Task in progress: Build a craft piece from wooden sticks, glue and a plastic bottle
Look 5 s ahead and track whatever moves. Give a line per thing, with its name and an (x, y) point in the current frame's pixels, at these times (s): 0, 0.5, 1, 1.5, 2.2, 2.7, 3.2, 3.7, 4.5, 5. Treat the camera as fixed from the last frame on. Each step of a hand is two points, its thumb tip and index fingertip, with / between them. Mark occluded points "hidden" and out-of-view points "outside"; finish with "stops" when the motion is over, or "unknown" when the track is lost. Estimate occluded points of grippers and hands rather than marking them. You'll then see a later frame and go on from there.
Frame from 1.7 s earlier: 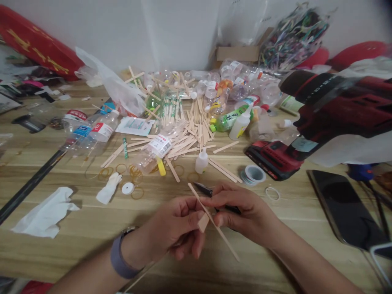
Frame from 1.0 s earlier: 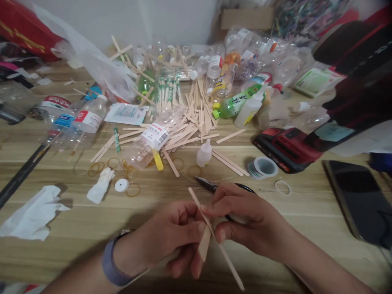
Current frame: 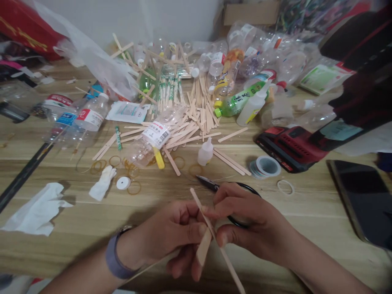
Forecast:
wooden stick cross on a thin skewer: (210, 229) (209, 223) (208, 222) (208, 228) (208, 238) (207, 236) (205, 230) (205, 225) (205, 221) (206, 220)
left hand: (215, 223)/(212, 238) (211, 213)/(213, 229) (210, 213)/(216, 227) (208, 218)/(211, 233) (211, 229)/(202, 248) (208, 236)/(200, 245) (209, 226)/(202, 244) (206, 218)/(209, 233) (207, 222)/(211, 226) (208, 220)/(212, 226)
right hand: (217, 241)/(202, 222) (214, 231)/(199, 207) (216, 247)/(194, 204) (216, 261)/(198, 212) (220, 279)/(200, 222) (220, 283)/(201, 221) (218, 271)/(200, 214) (214, 255)/(200, 207) (211, 246)/(200, 203) (210, 245)/(200, 205)

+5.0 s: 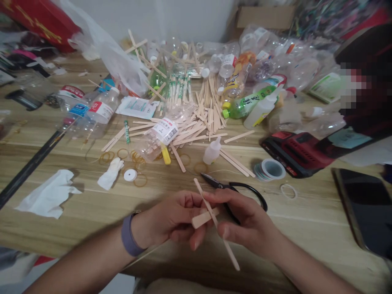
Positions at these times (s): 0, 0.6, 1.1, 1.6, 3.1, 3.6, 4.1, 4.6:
wooden stick cross on a thin skewer: (212, 214) (212, 214) (211, 214) (210, 214) (210, 214) (209, 216) (210, 219) (209, 223)
left hand: (214, 214)/(217, 220) (212, 208)/(214, 220) (212, 208)/(214, 220) (211, 208)/(213, 221) (213, 210)/(213, 219) (212, 211)/(211, 224) (210, 214)/(207, 228) (209, 222)/(204, 235)
right hand: (215, 236)/(208, 199) (216, 238)/(210, 199) (218, 240)/(210, 200) (217, 241)/(211, 199) (215, 238)/(208, 198) (216, 242)/(207, 200) (217, 246)/(208, 202) (219, 256)/(204, 207)

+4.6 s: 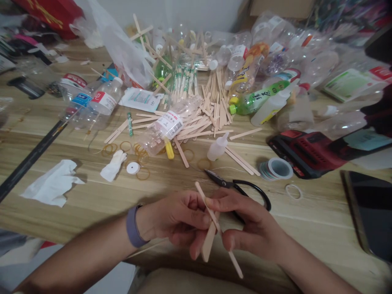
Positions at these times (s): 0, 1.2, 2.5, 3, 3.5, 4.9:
wooden stick cross on a thin skewer: (214, 220) (216, 217) (212, 203) (212, 202) (208, 193) (221, 140)
small white glue bottle: hidden hidden (216, 148) (272, 127) (267, 130) (267, 130)
left hand: (215, 219)/(209, 231) (213, 215)/(211, 227) (213, 208)/(208, 209) (218, 207)/(206, 218) (213, 197)/(203, 209) (241, 101)/(245, 112)
right hand: (224, 254)/(211, 204) (224, 246)/(212, 201) (210, 147)/(217, 147) (272, 118)/(279, 125) (287, 130)/(293, 128) (192, 207)/(199, 221)

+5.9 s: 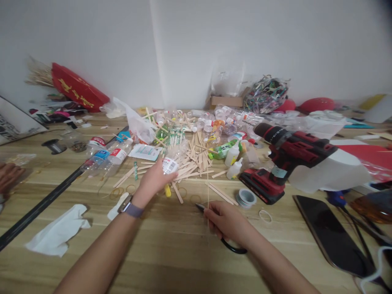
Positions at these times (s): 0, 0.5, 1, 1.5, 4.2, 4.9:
wooden stick cross on a thin skewer: (208, 180) (204, 181) (203, 186) (197, 187) (197, 191) (197, 191)
clear plastic bottle with white and red label: (171, 164) (169, 179) (167, 181) (169, 181) (106, 237) (160, 241)
left hand: (176, 174)/(168, 163) (173, 180)/(172, 177) (168, 181)/(171, 180) (171, 182)/(172, 181) (99, 225)/(120, 204) (146, 228)/(165, 230)
right hand: (206, 211)/(209, 222) (202, 205)/(206, 216) (199, 205)/(205, 215) (200, 207)/(204, 213) (218, 197)/(218, 202) (209, 197)/(208, 200)

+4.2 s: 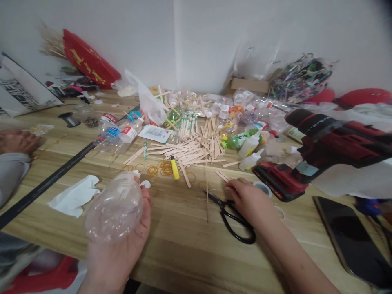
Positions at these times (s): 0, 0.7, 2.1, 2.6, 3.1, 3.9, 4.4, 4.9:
clear plastic bottle with white and red label: (116, 208) (167, 220) (222, 201) (206, 201) (232, 215) (220, 212) (210, 215) (212, 219)
gray-blue wire spool: (263, 189) (263, 189) (257, 197) (262, 188) (265, 186) stops
short thin wire piece: hidden hidden hidden hidden hidden (241, 215) (232, 201) (230, 203)
left hand: (109, 197)/(130, 180) (155, 206)/(172, 210) (206, 172)/(230, 178) (192, 165)/(218, 172) (231, 200)/(241, 214) (232, 225)/(218, 183) (209, 187)/(207, 178) (205, 186)/(213, 176)
right hand: (229, 187)/(228, 191) (219, 186)/(216, 188) (261, 190)/(252, 194) (274, 195)/(257, 182) (233, 204)/(220, 203) (248, 206)/(241, 206) (242, 214)/(233, 213) (235, 215)/(226, 214)

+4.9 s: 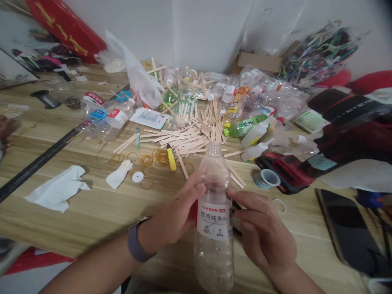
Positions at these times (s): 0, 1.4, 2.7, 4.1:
short thin wire piece: (235, 204) (255, 196) (252, 200) (255, 216)
left hand: (206, 183)/(215, 171) (216, 196)/(211, 173) (224, 201)/(215, 183) (221, 193)/(212, 176)
right hand: (241, 218)/(231, 218) (266, 201)/(256, 199) (261, 203)/(252, 203) (264, 213)/(258, 223)

